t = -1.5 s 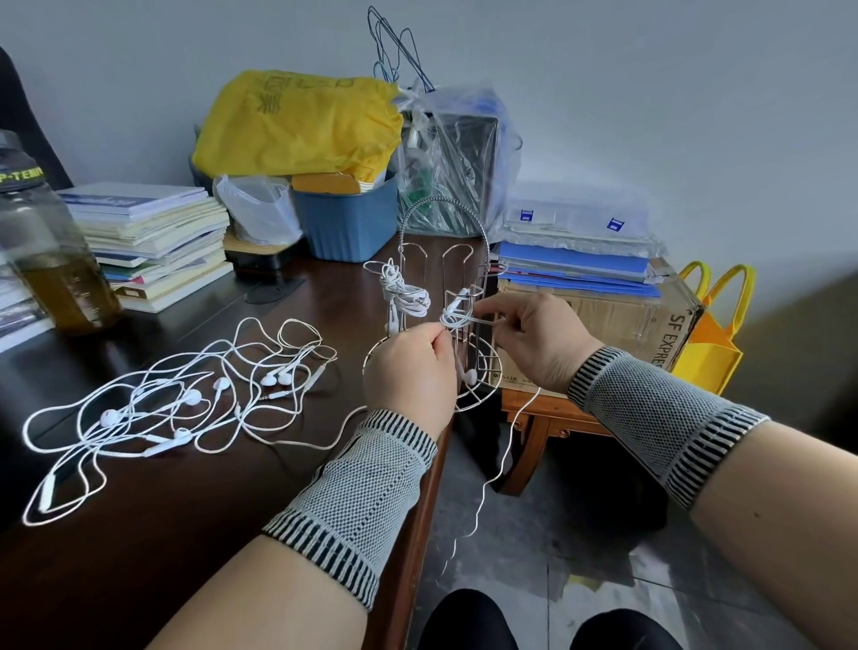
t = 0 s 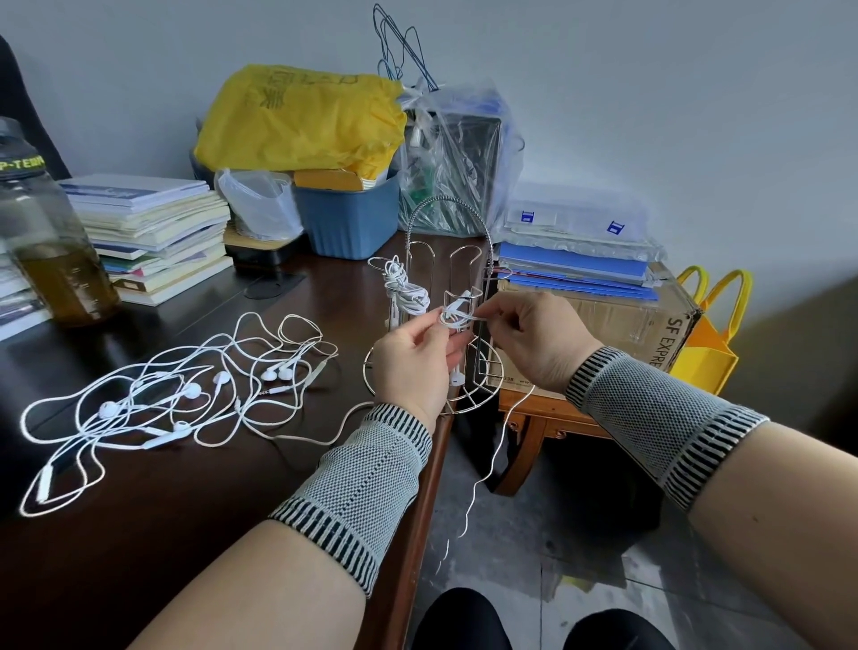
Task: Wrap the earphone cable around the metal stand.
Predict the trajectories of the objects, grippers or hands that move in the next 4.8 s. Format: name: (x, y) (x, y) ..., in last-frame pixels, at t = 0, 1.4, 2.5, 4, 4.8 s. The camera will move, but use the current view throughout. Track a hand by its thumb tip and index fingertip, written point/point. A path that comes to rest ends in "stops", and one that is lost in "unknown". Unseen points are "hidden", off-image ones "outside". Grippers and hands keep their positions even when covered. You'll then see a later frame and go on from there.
right hand: (493, 314)/(471, 316) (490, 333)/(482, 338) (489, 268)/(509, 289) (442, 350)/(456, 347) (473, 323)/(473, 334)

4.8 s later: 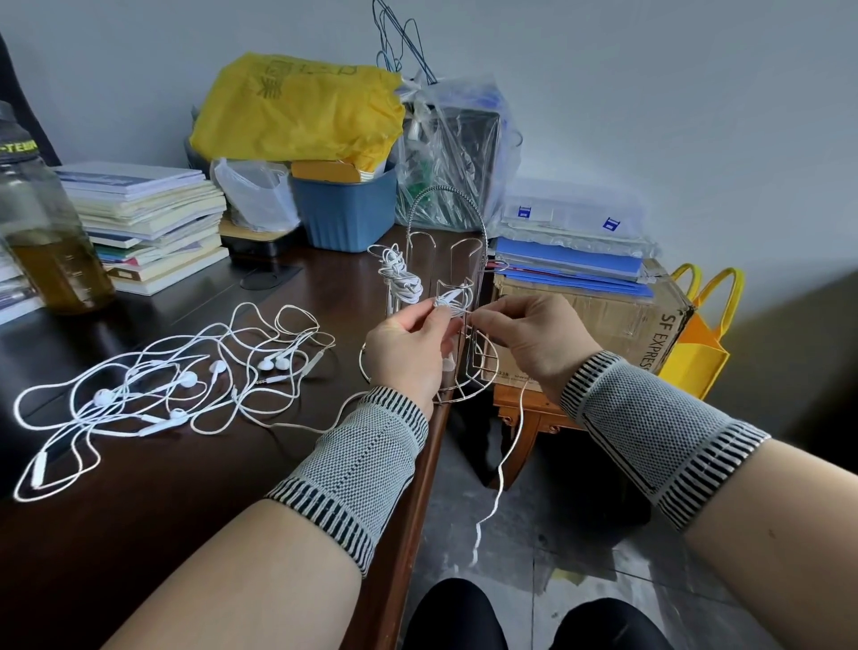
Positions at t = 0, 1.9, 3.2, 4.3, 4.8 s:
white earphone cable: (454, 302) (453, 307) (454, 303) (458, 303) (459, 319)
left hand: (447, 309)/(441, 296) (450, 308)/(451, 305) (452, 296)/(447, 300) (455, 299)/(456, 308) (458, 298)/(449, 310)
right hand: (470, 313)/(470, 324) (428, 267)/(440, 271) (496, 327)/(509, 342) (420, 256)/(435, 259) (451, 289)/(449, 301)

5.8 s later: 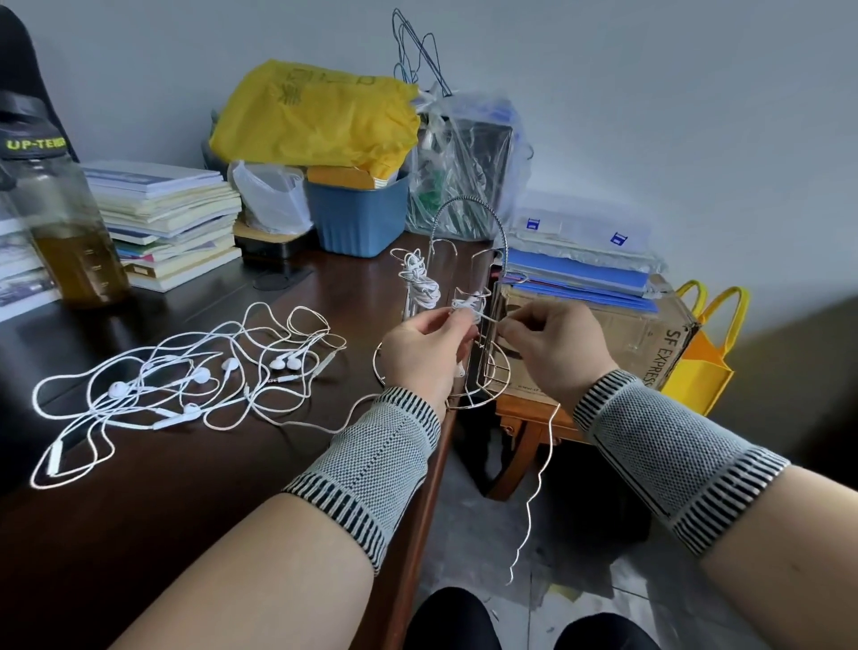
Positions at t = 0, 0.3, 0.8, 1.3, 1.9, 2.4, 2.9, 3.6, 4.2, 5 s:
white earphone cable: (469, 310) (467, 309) (470, 309) (490, 389) (457, 308) (449, 308) (463, 306) stops
left hand: (473, 313)/(470, 312) (462, 304)/(459, 308) (465, 305)/(460, 313) (459, 307)/(455, 314) (444, 300)/(443, 306) (412, 298)/(420, 327) (463, 274)/(460, 301) (407, 310)/(425, 322) (421, 277)/(424, 318) (434, 329)/(409, 363)
right hand: (498, 318)/(498, 331) (540, 318)/(543, 335) (466, 255)/(473, 258) (458, 299)/(464, 308) (512, 320)/(496, 322) (483, 328)/(480, 329) (492, 305)/(495, 317) (473, 295)/(485, 307) (480, 292)/(485, 306) (477, 301)/(480, 312)

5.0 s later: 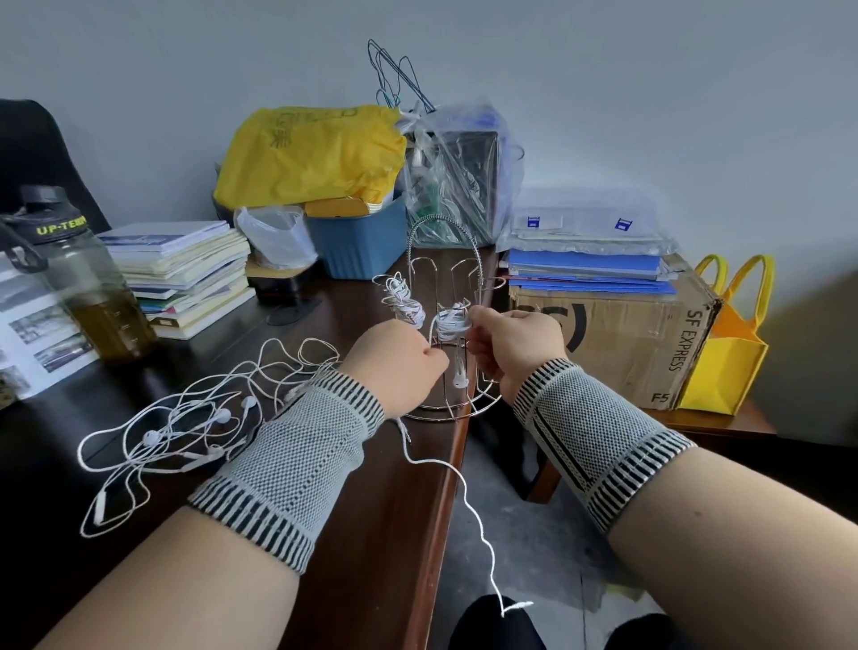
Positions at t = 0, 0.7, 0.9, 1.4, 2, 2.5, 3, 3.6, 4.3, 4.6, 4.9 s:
white earphone cable: (450, 324) (451, 330) (450, 331) (453, 327) (450, 327) (456, 326) (460, 327) (459, 332) (471, 325) (468, 326) (461, 333)
left hand: (429, 348)/(407, 384) (441, 392)/(430, 429) (449, 401)/(434, 438) (449, 390)/(442, 408) (455, 386)/(446, 409) (450, 362)/(441, 397) (445, 330)/(460, 355) (436, 333)/(432, 367) (435, 290)/(439, 342) (444, 314)/(429, 365) (445, 350)/(426, 393)
right hand: (469, 315)/(472, 326) (446, 344)/(474, 320) (449, 338)/(471, 326) (464, 359)/(445, 348) (453, 372)/(443, 326) (463, 357)/(451, 349) (462, 366)/(446, 355) (485, 339)/(474, 331) (495, 300)/(488, 327) (487, 302)/(496, 332) (476, 306)/(490, 338)

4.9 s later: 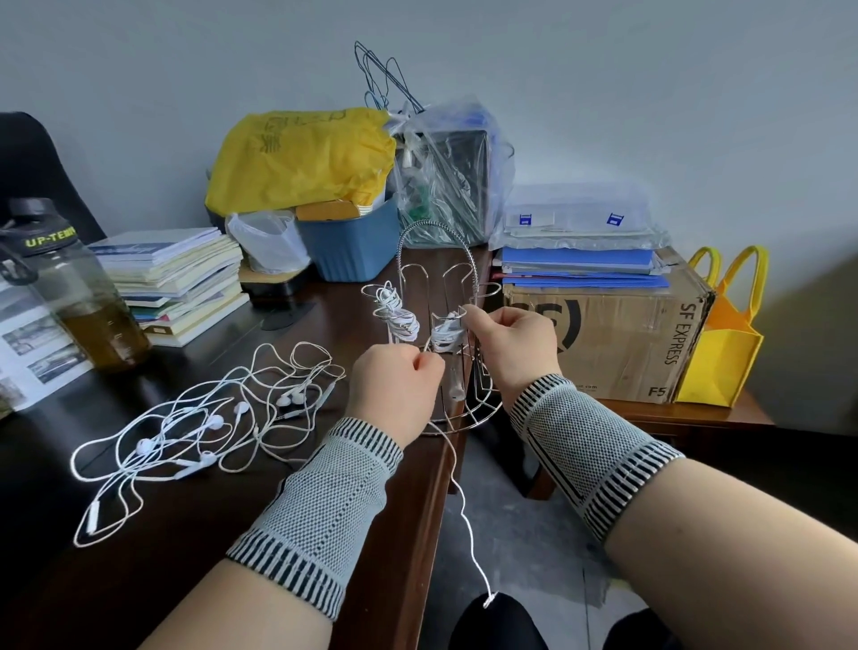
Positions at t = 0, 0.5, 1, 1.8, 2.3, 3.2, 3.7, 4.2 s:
white earphone cable: (448, 334) (446, 335) (449, 329) (438, 339) (429, 340) (433, 339) (422, 338) (420, 331)
metal wire stand: (438, 324) (436, 324) (426, 325) stops
left hand: (432, 351)/(415, 394) (450, 366)/(429, 404) (449, 371)/(435, 392) (425, 324)/(429, 346) (404, 295)/(387, 352) (408, 338)/(407, 374) (418, 356)/(406, 388) (394, 359)/(414, 352)
right hand: (463, 306)/(477, 337) (463, 352)/(455, 334) (435, 359)/(435, 349) (446, 326)/(447, 344) (446, 314)/(448, 344) (453, 314)/(456, 348) (448, 336)/(454, 347) (438, 365)/(421, 343)

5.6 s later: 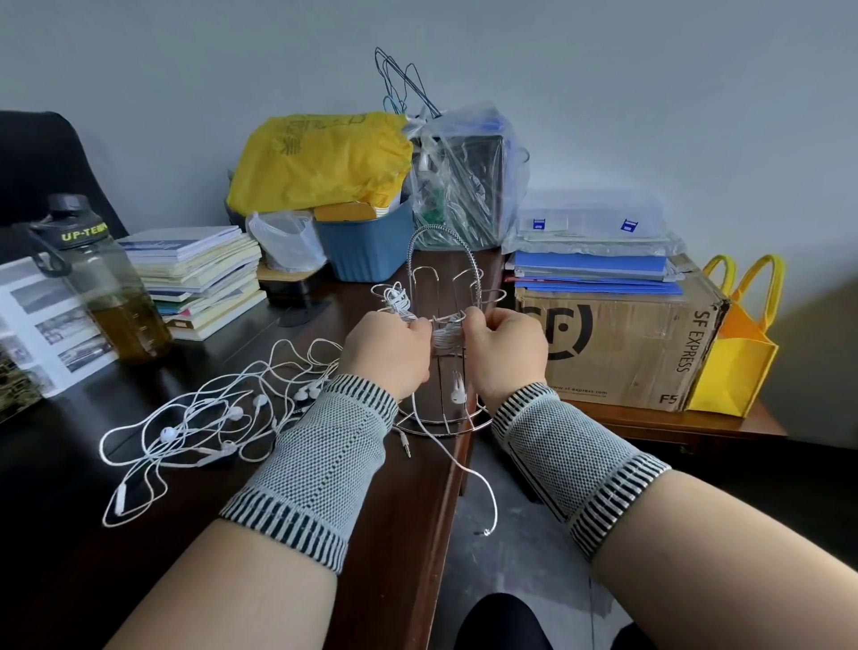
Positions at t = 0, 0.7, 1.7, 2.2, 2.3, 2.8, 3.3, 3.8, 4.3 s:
left hand: (412, 321)/(424, 360) (453, 356)/(442, 401) (411, 341)/(414, 360) (412, 309)/(436, 344) (412, 314)/(437, 349) (411, 343)/(435, 377) (452, 361)/(457, 369) (445, 363)/(451, 372) (450, 355)/(444, 382)
right hand: (477, 307)/(477, 347) (466, 359)/(463, 348) (452, 337)/(456, 347) (474, 309)/(467, 337) (473, 308)/(470, 338) (470, 311)/(470, 340) (444, 332)/(456, 359) (459, 341)/(460, 343) (449, 357)/(441, 353)

